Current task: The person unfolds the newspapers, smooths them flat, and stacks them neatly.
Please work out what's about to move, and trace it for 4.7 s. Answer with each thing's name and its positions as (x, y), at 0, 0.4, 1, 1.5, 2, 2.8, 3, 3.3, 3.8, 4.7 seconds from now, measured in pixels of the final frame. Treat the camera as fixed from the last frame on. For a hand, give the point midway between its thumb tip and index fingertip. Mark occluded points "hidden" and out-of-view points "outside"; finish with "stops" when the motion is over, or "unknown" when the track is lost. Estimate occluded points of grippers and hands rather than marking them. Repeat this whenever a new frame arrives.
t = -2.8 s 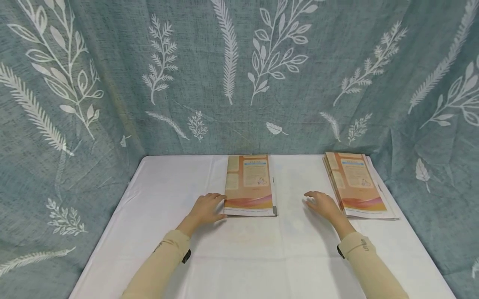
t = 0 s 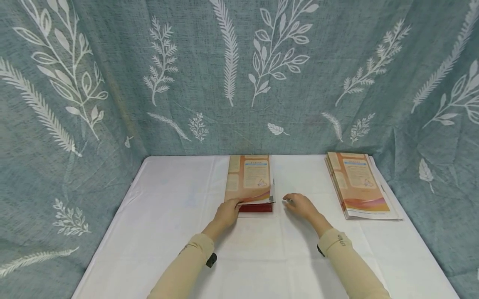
newspaper with orange back page: (250, 183) (249, 183) (250, 184) (250, 183) (250, 182) (243, 182) (239, 182) (232, 183) (226, 184) (224, 185)
left hand: (233, 202) (231, 199) (230, 199) (225, 193) (223, 189) (212, 193) (209, 195) (203, 193) (184, 190) (163, 198)
right hand: (274, 201) (268, 203) (260, 205) stops

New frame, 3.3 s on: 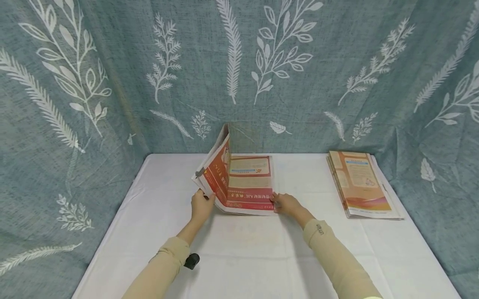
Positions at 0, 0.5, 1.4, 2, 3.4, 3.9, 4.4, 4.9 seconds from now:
left hand: (205, 191) (186, 188) (166, 196) (168, 203) (193, 206) (198, 207) (197, 209) (197, 211)
right hand: (261, 203) (262, 203) (260, 205) (262, 204) (273, 207) (269, 207) stops

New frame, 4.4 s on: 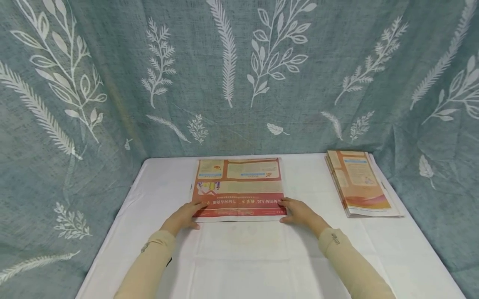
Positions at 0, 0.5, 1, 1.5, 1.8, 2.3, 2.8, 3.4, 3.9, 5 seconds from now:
newspaper with orange back page: (238, 189) (238, 190) (238, 191) (239, 192) (239, 191) (239, 190) (240, 193) (243, 199) (245, 204) (242, 201)
left hand: (196, 213) (195, 215) (195, 216) (190, 216) (190, 213) (190, 207) (186, 194) (189, 193) (186, 191) (182, 179)
right hand: (269, 209) (269, 209) (271, 211) (272, 212) (272, 210) (274, 203) (276, 193) (281, 189) (278, 195) (279, 189)

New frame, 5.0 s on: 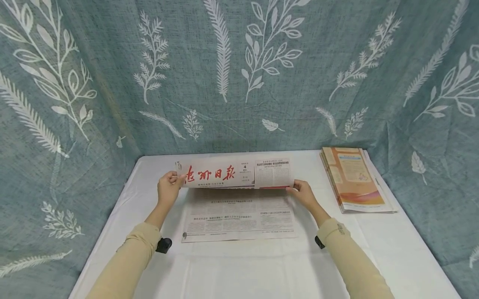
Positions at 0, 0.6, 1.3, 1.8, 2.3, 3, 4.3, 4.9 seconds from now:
newspaper with orange back page: (237, 198) (239, 195) (239, 195) (236, 193) (236, 191) (239, 190) (244, 197) (247, 203)
left hand: (176, 175) (183, 173) (182, 168) (179, 163) (180, 158) (177, 158) (215, 206) (218, 207)
right hand: (274, 186) (276, 176) (276, 178) (273, 181) (275, 195) (277, 197) (268, 197) (270, 202)

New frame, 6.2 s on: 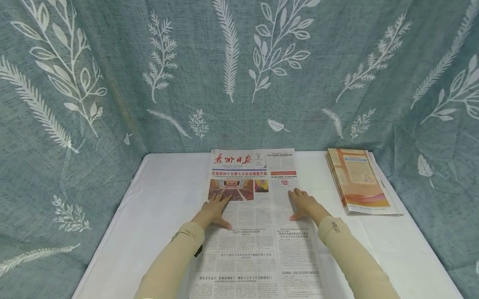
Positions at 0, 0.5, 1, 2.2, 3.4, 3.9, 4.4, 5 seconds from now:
left hand: (222, 208) (222, 208) (243, 215) (270, 223) (270, 211) (265, 212) unknown
right hand: (279, 204) (280, 202) (293, 192) (293, 204) (288, 201) (295, 205) (293, 201) (290, 206)

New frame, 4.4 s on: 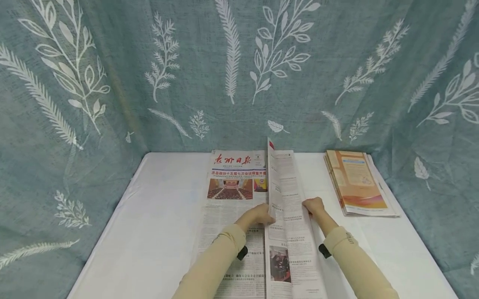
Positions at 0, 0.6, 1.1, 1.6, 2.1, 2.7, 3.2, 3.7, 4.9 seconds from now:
newspaper with orange back page: (257, 216) (258, 217) (259, 217) (258, 217) (258, 217) (257, 216) (255, 217) (255, 218) (241, 216)
right hand: (292, 201) (289, 207) (290, 208) (290, 206) (292, 205) (266, 206) (265, 207) (269, 208) unknown

